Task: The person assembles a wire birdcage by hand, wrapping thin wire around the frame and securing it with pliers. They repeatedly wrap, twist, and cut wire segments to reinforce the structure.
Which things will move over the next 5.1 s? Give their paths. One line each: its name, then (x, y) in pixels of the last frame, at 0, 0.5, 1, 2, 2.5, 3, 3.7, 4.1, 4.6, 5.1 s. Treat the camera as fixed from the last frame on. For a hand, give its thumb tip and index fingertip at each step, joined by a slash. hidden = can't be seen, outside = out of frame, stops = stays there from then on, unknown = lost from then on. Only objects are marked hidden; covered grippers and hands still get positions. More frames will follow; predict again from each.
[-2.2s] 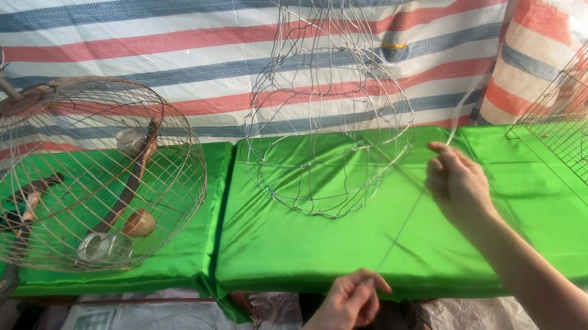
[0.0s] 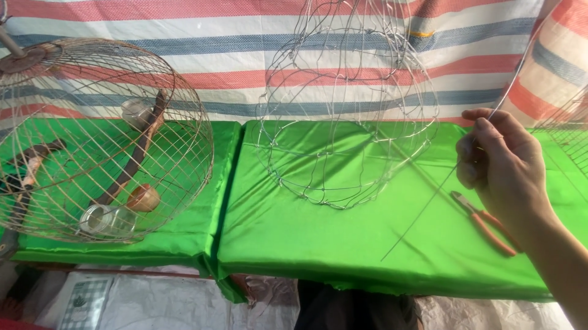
long thin wire strand: (478, 139) (409, 123) (332, 82) (301, 114) (304, 114) (308, 116) (297, 106) (305, 99) (314, 92) (311, 96)
right hand: (477, 124)/(466, 120) (405, 130)/(391, 135) (319, 88)/(305, 94) (280, 130)/(273, 141) (277, 153)/(272, 161) (282, 157)/(277, 166) (280, 150)/(273, 160) (300, 107)/(289, 115) (308, 94)/(296, 105) (304, 99)/(293, 109)

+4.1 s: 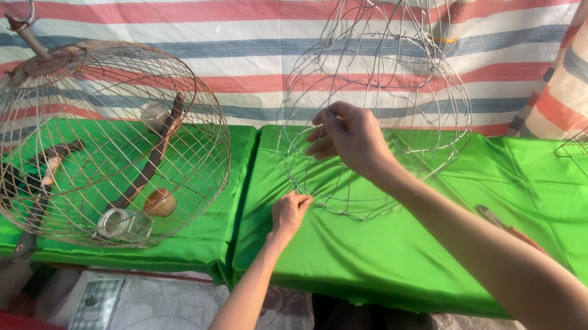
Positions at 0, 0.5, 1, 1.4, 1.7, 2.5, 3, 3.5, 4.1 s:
long thin wire strand: (327, 108) (336, 101) (334, 105) (351, 98) (484, 124) (311, 236) (291, 236) (325, 230) (296, 230)
red-handled pliers: (508, 230) (508, 230) (508, 230) (508, 230) (508, 230) (508, 230) (526, 250) (521, 250) (506, 241)
left hand: (310, 201)/(312, 202) (309, 201)/(311, 202) (309, 206)/(309, 198) (306, 209)/(311, 198) (300, 206)/(307, 199) (303, 225)/(319, 231) (292, 230)/(295, 226) (430, 270)/(432, 259) (424, 221)/(426, 218)
right hand: (326, 118)/(314, 126) (334, 105)/(321, 116) (330, 110)/(318, 120) (349, 112)/(334, 120) (485, 121)/(464, 131) (410, 254)/(400, 239) (525, 252)/(540, 255) (517, 246)/(535, 258) (508, 254)/(523, 254)

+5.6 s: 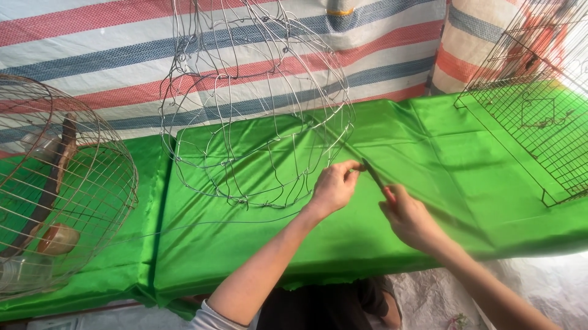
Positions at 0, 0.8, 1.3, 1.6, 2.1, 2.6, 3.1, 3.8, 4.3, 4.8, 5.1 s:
long thin wire strand: (225, 222) (221, 234) (224, 238) (223, 239) (220, 238) (222, 239) (222, 239) (223, 236) (217, 237) stops
red-handled pliers: (388, 192) (377, 197) (388, 221) (378, 223) (377, 219) (373, 218) (373, 219) (374, 219) (374, 222) (376, 219) (376, 218)
left hand: (355, 180)/(365, 175) (347, 190)/(357, 188) (349, 188)/(358, 184) (349, 183)/(359, 178) (345, 185)/(359, 175) (347, 185)/(360, 176) (345, 187)/(359, 175) (348, 195)/(360, 191) (350, 182)/(353, 200) (351, 190)/(345, 203) (343, 190)/(351, 196)
right hand: (382, 210)/(382, 196) (381, 201)/(389, 199) (394, 226)/(383, 222) (388, 209)/(359, 218) (388, 208)/(360, 213) (384, 209)/(357, 213) (383, 207)/(358, 214) (376, 215)/(375, 227) (374, 224)/(371, 229) (378, 218)/(384, 228) (380, 220)/(384, 221)

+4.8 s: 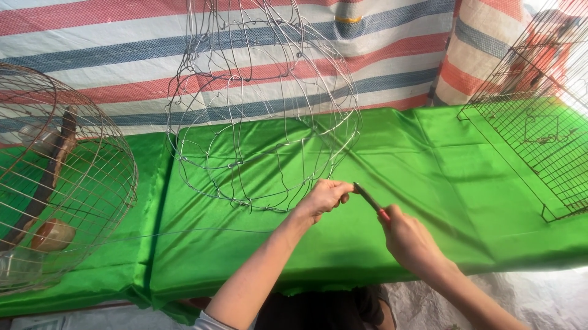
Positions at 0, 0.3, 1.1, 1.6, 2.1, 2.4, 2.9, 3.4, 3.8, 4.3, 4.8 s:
long thin wire strand: (219, 229) (218, 231) (218, 231) (217, 235) (218, 241) (219, 243) (220, 244) (221, 245) (222, 244) stops
red-handled pliers: (384, 215) (383, 214) (384, 218) (383, 223) (384, 228) (386, 232) (386, 231) (389, 233) (390, 233) (391, 234) (393, 240)
left hand: (355, 188)/(349, 202) (347, 188)/(354, 195) (349, 195)/(354, 200) (348, 203)/(352, 206) (350, 207)/(353, 215) (352, 210)/(355, 217) (354, 211)/(356, 219) (355, 209)/(358, 220) (355, 208)/(359, 219) (356, 209)/(358, 222) (360, 215)/(360, 225)
right hand: (381, 217)/(386, 228) (383, 220)/(386, 221) (381, 226)/(378, 224) (377, 227)/(383, 234) (376, 230)/(381, 236) (376, 233)/(381, 239) (377, 235)/(382, 241) (376, 231)/(384, 240) (377, 235)/(383, 238) (376, 233)/(384, 236) (382, 238)/(385, 244)

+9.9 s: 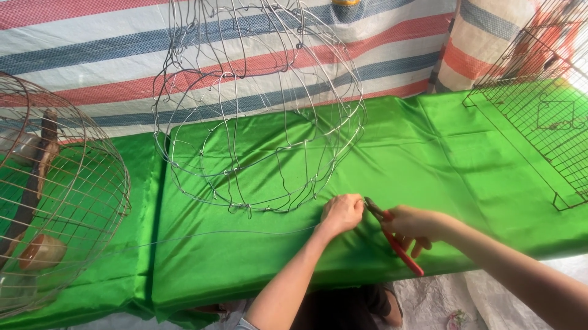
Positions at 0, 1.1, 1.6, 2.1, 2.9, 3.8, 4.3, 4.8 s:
long thin wire strand: (219, 231) (219, 229) (222, 231) (217, 233) (216, 236) (217, 239) (217, 245) (217, 246)

